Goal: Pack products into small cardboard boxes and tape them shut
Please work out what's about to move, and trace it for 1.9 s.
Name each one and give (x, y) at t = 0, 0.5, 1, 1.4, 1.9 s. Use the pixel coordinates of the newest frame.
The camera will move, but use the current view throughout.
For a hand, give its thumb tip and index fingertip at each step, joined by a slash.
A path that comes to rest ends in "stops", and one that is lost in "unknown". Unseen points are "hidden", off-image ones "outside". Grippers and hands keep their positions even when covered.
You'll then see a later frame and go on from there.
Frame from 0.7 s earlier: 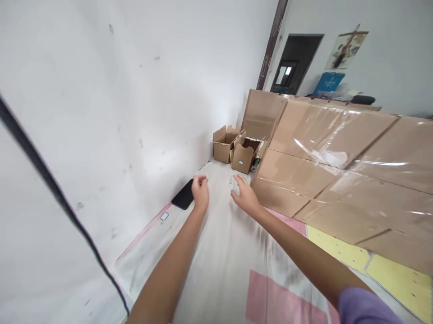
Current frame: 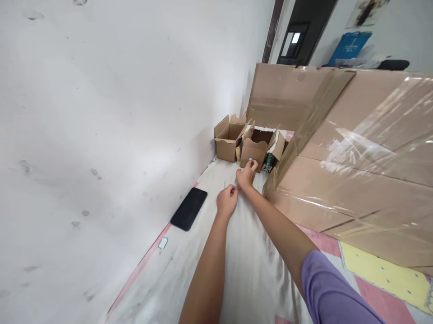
small white label sticker: (251, 161) (260, 222) (260, 222) (233, 238) (420, 286)
right hand: (241, 170)/(248, 159) (283, 233)/(278, 222) (374, 302)/(362, 285) (241, 247)/(236, 246) (421, 308)/(414, 299)

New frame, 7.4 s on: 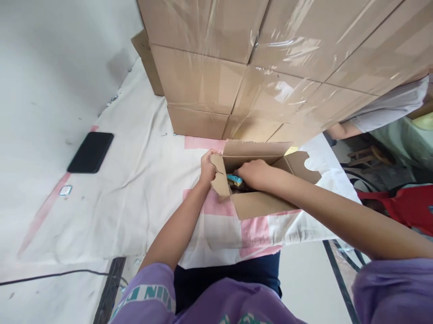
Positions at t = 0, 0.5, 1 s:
small cardboard box with printed flap: (257, 182) (259, 187) (258, 196)
blue-green snack packet: (236, 182) (258, 184) (260, 189)
left hand: (216, 149)/(217, 158) (232, 168)/(227, 155) (232, 173)/(227, 149)
right hand: (246, 180)/(240, 179) (326, 188)/(299, 174) (329, 203)/(286, 188)

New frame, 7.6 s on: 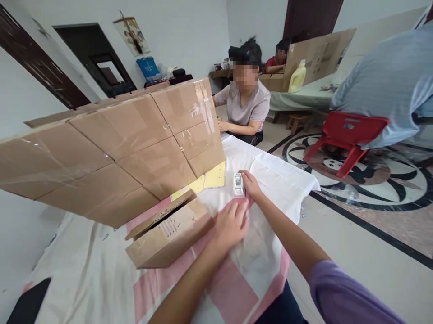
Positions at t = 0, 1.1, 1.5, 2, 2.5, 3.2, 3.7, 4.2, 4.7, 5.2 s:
left hand: (242, 219)/(245, 204) (241, 187)/(238, 192) (241, 190)/(239, 196) (243, 200)/(243, 206) (243, 200)/(242, 205) (247, 204)/(246, 209) (247, 208)/(245, 211) (246, 216)/(242, 222) (221, 244)/(222, 248) (188, 252)/(190, 236)
right hand: (242, 173)/(239, 171) (239, 175)/(236, 179) (235, 177)/(230, 180) (235, 177)/(230, 181) (235, 177)/(230, 181) (235, 178)/(231, 181) (235, 178)/(231, 181) (245, 190)/(240, 190) (218, 248)/(215, 241) (212, 214)/(211, 216)

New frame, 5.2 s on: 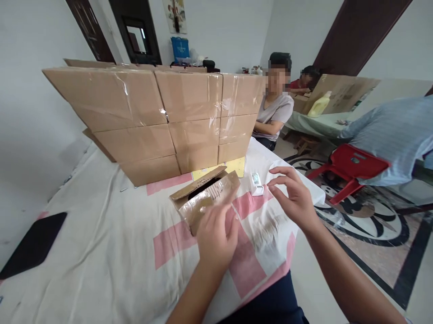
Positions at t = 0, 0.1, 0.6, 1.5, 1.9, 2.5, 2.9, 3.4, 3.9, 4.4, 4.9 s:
small cardboard box with printed flap: (204, 198) (205, 193) (204, 192) (205, 196) (206, 197) (212, 202) (234, 200) (324, 183) (264, 143) (225, 151) hidden
left hand: (233, 214)/(230, 203) (225, 205)/(218, 188) (210, 204)/(212, 187) (222, 199)/(223, 180) (225, 197)/(228, 181) (223, 205)/(232, 197) (228, 212)/(233, 212) unknown
right hand: (269, 186)/(267, 187) (264, 185)/(262, 187) (218, 180)/(219, 184) (220, 178)/(215, 171) (219, 174)/(217, 171) (234, 197)/(225, 176) (251, 212)/(252, 189) (329, 197)/(343, 180) (252, 148)/(261, 133) (93, 183)/(81, 175) (83, 158)/(96, 147)

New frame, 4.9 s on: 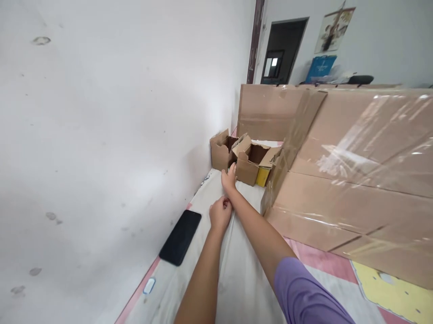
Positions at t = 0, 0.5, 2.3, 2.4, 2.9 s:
left hand: (228, 202)/(230, 203) (213, 175)/(206, 168) (210, 158)/(213, 160) stops
right hand: (225, 171)/(235, 162) (226, 179)/(229, 167) (234, 172)/(235, 166) (235, 172)/(235, 167) (238, 168)/(239, 164)

